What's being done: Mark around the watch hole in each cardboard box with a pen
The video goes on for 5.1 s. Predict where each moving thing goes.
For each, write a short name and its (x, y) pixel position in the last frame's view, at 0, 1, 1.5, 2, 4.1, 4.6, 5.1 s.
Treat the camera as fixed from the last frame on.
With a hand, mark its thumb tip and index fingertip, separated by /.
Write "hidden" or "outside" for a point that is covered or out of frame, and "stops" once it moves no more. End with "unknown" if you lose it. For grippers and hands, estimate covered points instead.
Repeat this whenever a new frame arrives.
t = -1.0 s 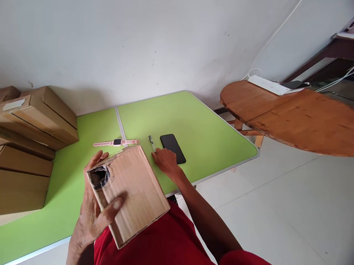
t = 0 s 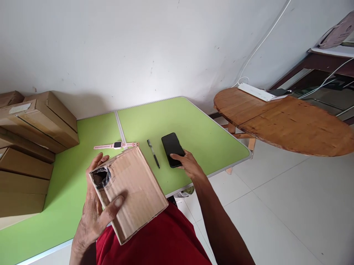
cardboard box with round corner hole: (129, 193) hidden hidden (117, 197) (115, 175) (53, 156) (36, 153)
black smartphone: (173, 149) hidden (91, 236) (151, 187) (158, 168) stops
right hand: (170, 154)/(171, 152) (129, 196)/(98, 264) (135, 186)/(104, 217) (173, 165)/(136, 185) (133, 163)/(133, 159) unknown

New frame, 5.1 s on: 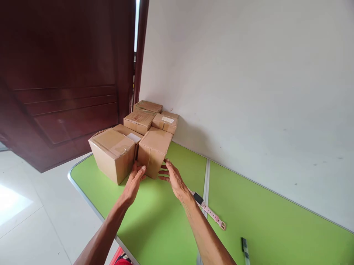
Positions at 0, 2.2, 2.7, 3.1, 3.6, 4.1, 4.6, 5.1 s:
cardboard box with torn corner hole: (113, 155) (221, 233) (224, 242) outside outside outside hidden outside
pen with black grip: (245, 250) (245, 250) (245, 250) (245, 250) (245, 250) (245, 250) (245, 250) (247, 261)
left hand: (144, 165)/(141, 161) (164, 173)/(184, 178) outside/(194, 180) outside/(230, 227) (188, 242)/(210, 221) outside/(213, 262) outside outside/(209, 254)
right hand: (164, 158)/(160, 164) outside/(241, 262) (227, 248)/(208, 242) outside/(252, 233) outside outside outside outside

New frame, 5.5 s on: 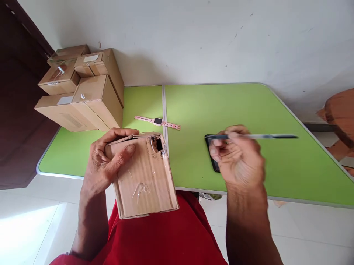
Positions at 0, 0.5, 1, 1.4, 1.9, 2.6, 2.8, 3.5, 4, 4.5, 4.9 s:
cardboard box with torn corner hole: (143, 175) (143, 179) (144, 179) (142, 180) (141, 182) (139, 183) (140, 184) hidden hidden (132, 186) (143, 185)
pen with black grip: (250, 137) (220, 178) hidden hidden (195, 144) (197, 151) stops
black smartphone: (212, 153) (212, 153) (212, 153) (212, 153) (212, 153) (223, 150) (239, 154) hidden hidden hidden (305, 185)
left hand: (136, 145)/(135, 136) (138, 153)/(138, 145) (138, 154)/(137, 147) (137, 154)/(135, 146) (140, 152)/(135, 144) (135, 153)/(130, 143) (137, 152)/(132, 143) unknown
right hand: (222, 131)/(222, 137) (172, 159)/(166, 155) (173, 162)/(166, 163) (240, 141)/(222, 152) (185, 154)/(190, 157) (206, 158)/(213, 156) (216, 156)/(217, 155) (226, 206)/(168, 206) (213, 199)/(154, 207) (226, 193)/(175, 206) (257, 150)/(221, 146)

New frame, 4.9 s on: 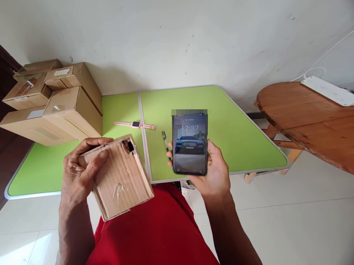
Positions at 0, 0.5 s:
right hand: (201, 134)/(179, 136) (189, 132)/(189, 138)

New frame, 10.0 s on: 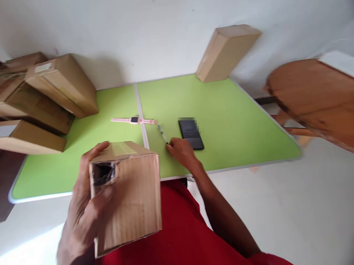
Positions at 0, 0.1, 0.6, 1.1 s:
cardboard box with round corner hole: hidden (128, 193) (121, 195) (118, 195)
pen with black grip: (163, 136) (171, 129) (130, 189) (138, 186)
right hand: (168, 144)/(169, 148) (168, 137)/(171, 143) (115, 185)/(100, 181) (120, 179)/(111, 182)

